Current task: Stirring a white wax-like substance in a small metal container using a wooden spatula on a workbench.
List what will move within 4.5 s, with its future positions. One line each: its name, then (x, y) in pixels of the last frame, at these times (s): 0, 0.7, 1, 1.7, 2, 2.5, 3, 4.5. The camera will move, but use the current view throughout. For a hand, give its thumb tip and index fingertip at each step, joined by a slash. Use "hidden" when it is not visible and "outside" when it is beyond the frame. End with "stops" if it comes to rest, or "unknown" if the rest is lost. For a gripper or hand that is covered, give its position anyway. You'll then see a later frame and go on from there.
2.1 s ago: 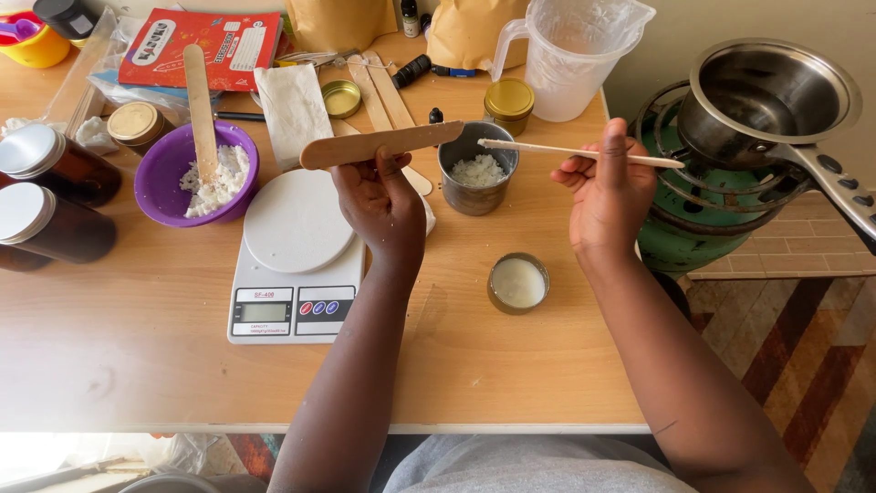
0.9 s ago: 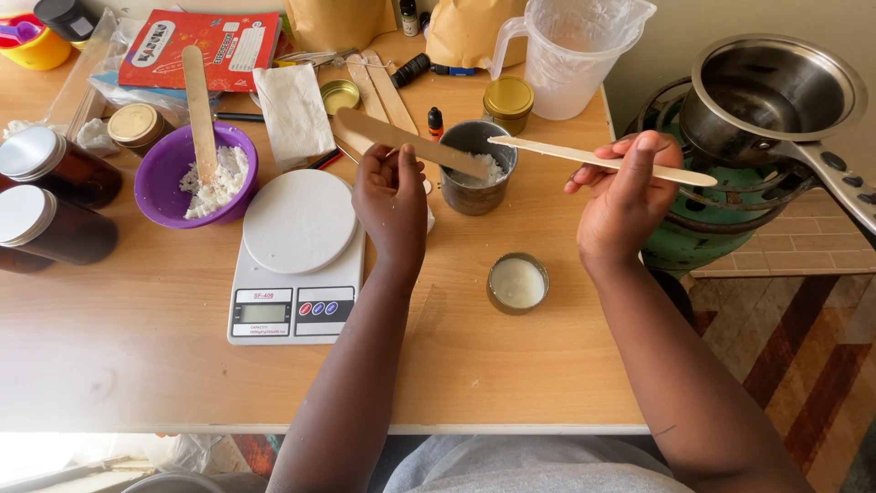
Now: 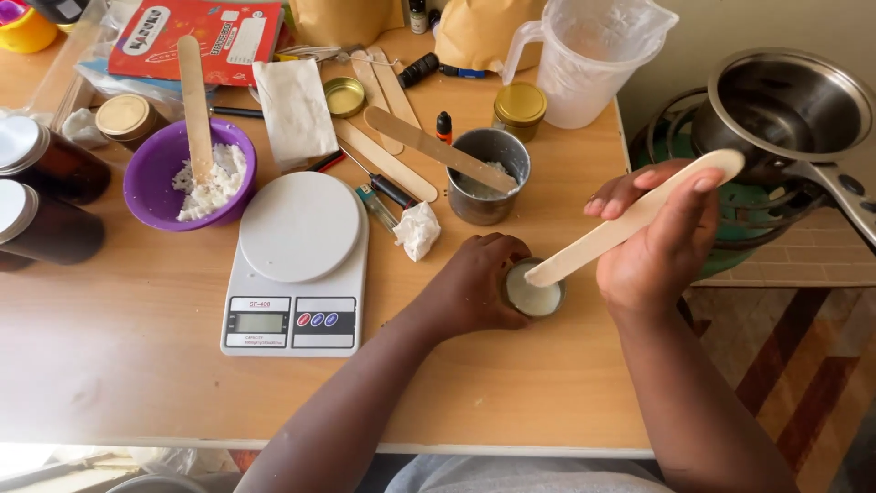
pale wooden spatula: (634, 219) (591, 245) (590, 239) (578, 211) (576, 203) (576, 198) (571, 196) (590, 205)
small round metal tin of white wax: (532, 288) (525, 270) stops
left hand: (528, 324)/(528, 265) (534, 302)/(512, 248) (532, 304)/(507, 250) (529, 302)/(509, 251) (529, 304)/(508, 251) (531, 303)/(510, 252) (534, 302)/(512, 254) (552, 322)/(505, 255)
right hand: (715, 182)/(644, 190) (656, 247)/(587, 250) (656, 230)/(590, 241) (638, 170)/(577, 201) (628, 151)/(570, 189) (629, 131)/(573, 173) (623, 125)/(576, 173) (648, 144)/(587, 187)

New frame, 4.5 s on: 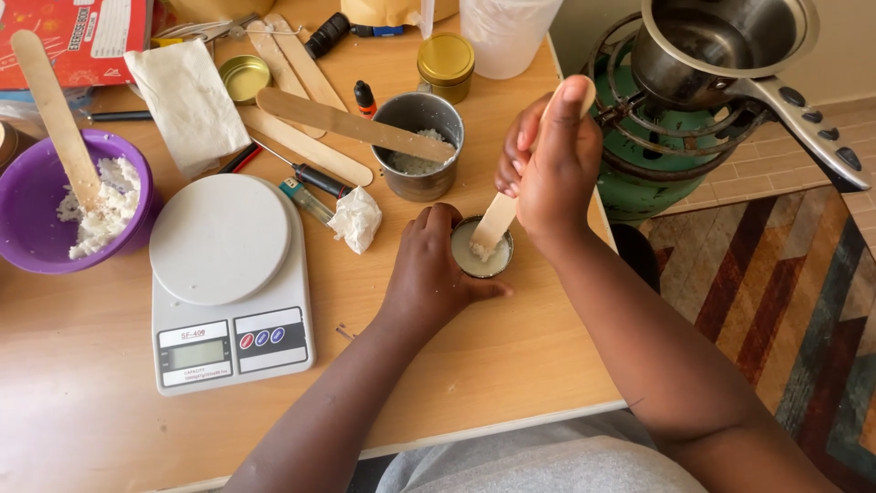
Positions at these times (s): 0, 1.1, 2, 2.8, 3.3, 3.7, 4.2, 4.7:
pale wooden spatula: (531, 170) (508, 175) (496, 160) (510, 162) (533, 171) (534, 173) (530, 188) (524, 179)
left hand: (515, 296)/(456, 233) (480, 283)/(472, 222) (484, 290)/(474, 225) (484, 292)/(476, 225) (491, 295)/(471, 225) (481, 289)/(472, 216) (477, 283)/(477, 222) (476, 285)/(478, 222)
right hand: (583, 90)/(526, 149) (527, 115)/(487, 164) (503, 79)/(485, 140) (532, 68)/(508, 134) (583, 85)/(536, 141) (592, 116)/(533, 168) (574, 151)/(518, 188) (577, 139)/(517, 177)

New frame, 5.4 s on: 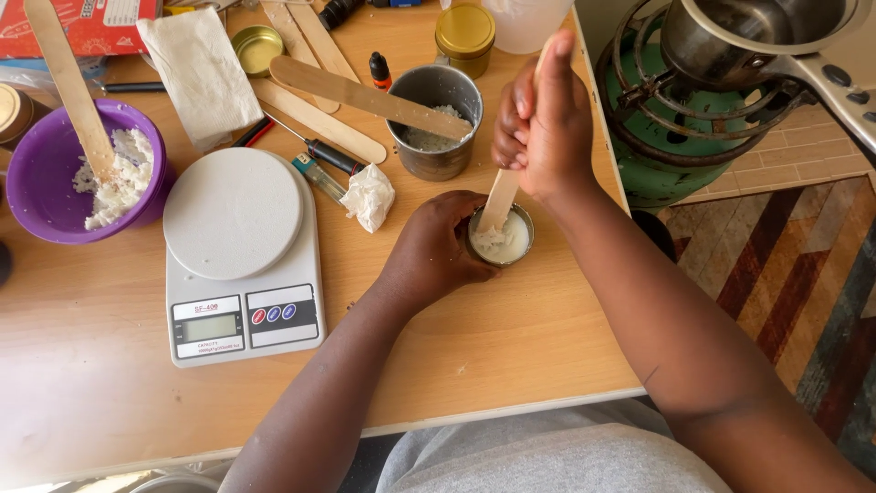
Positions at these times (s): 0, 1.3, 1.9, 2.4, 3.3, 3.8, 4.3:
pale wooden spatula: (521, 137) (525, 139) (574, 164) (560, 143) (569, 145) (569, 154) (520, 133)
left hand: (495, 277)/(497, 213) (497, 277)/(500, 215) (506, 262)/(490, 202) (508, 276)/(496, 203) (501, 281)/(483, 175) (496, 266)/(489, 202) (501, 272)/(498, 208)
right hand: (571, 45)/(529, 113) (582, 42)/(536, 113) (637, 107)/(565, 152) (639, 71)/(568, 124) (655, 64)/(579, 126) (632, 90)/(569, 137) (576, 40)/(532, 106)

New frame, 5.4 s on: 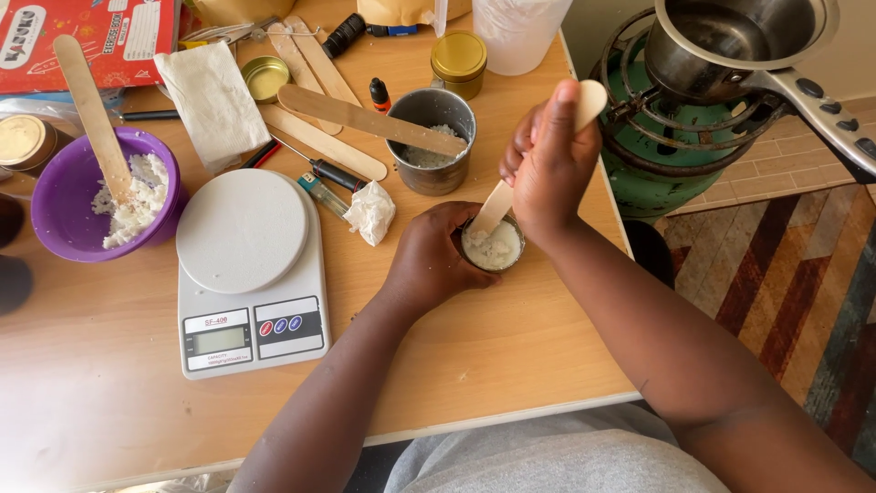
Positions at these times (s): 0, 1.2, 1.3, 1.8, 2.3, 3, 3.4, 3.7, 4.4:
pale wooden spatula: (534, 164) (542, 180) (538, 171) (516, 154) (551, 173) (534, 161) (507, 161) (554, 170) (525, 162)
left hand: (496, 284)/(493, 222) (496, 279)/(480, 217) (494, 280)/(481, 217) (494, 286)/(474, 249) (497, 294)/(484, 198) (496, 287)/(492, 223) (486, 292)/(478, 248) (495, 284)/(485, 208) (489, 277)/(481, 214)
right hand: (573, 93)/(539, 141) (572, 118)/(536, 161) (568, 109)/(533, 152) (542, 79)/(517, 131) (586, 106)/(549, 156) (562, 94)/(533, 139) (528, 88)/(512, 141) (593, 110)/(553, 158) (544, 103)/(516, 141)

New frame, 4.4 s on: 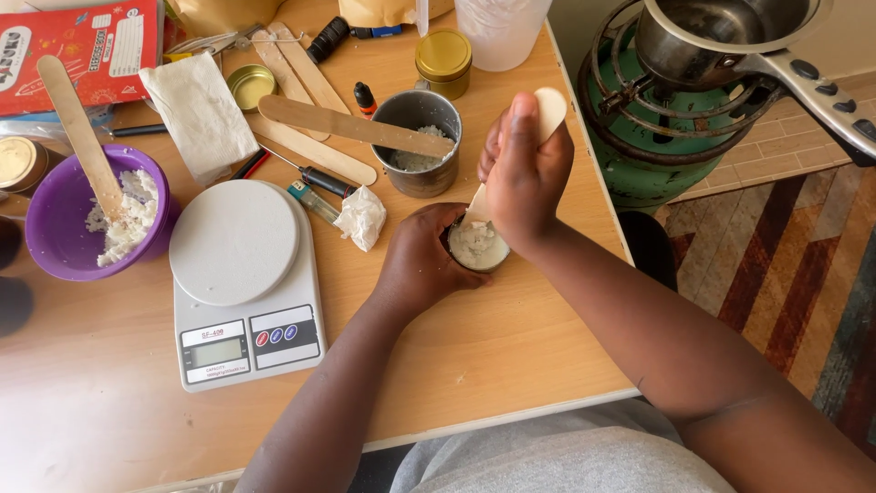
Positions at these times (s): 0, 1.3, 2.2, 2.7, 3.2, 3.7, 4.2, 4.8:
pale wooden spatula: (512, 163) (522, 190) (507, 170) (489, 151) (528, 186) (510, 171) (489, 148) (530, 159)
left hand: (484, 278)/(473, 215) (494, 300)/(479, 220) (480, 285)/(468, 226) (483, 288)/(463, 250) (486, 284)/(468, 218) (477, 280)/(471, 220) (479, 283)/(464, 247) (484, 308)/(474, 199)
right hand: (528, 102)/(503, 141) (535, 133)/(513, 180) (518, 108)/(502, 156) (496, 73)/(493, 127) (536, 129)/(519, 178) (517, 112)/(503, 161) (497, 76)/(493, 130) (541, 94)/(536, 145)

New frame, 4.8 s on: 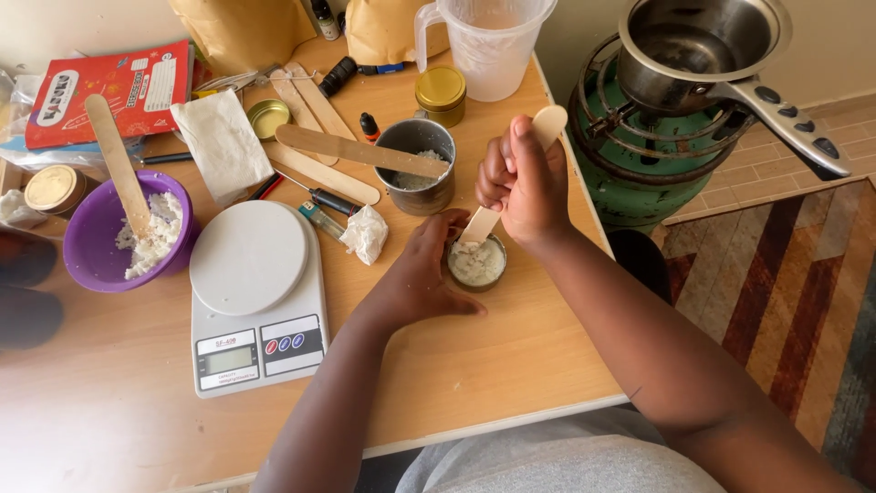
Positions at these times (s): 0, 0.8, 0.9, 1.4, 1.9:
left hand: (477, 316)/(467, 216) (470, 290)/(470, 229) (472, 290)/(469, 229) (468, 293)/(474, 227) (473, 291)/(477, 232)
right hand: (518, 122)/(517, 165) (516, 138)/(514, 191) (507, 121)/(511, 171) (533, 113)/(523, 168) (510, 117)/(492, 169)

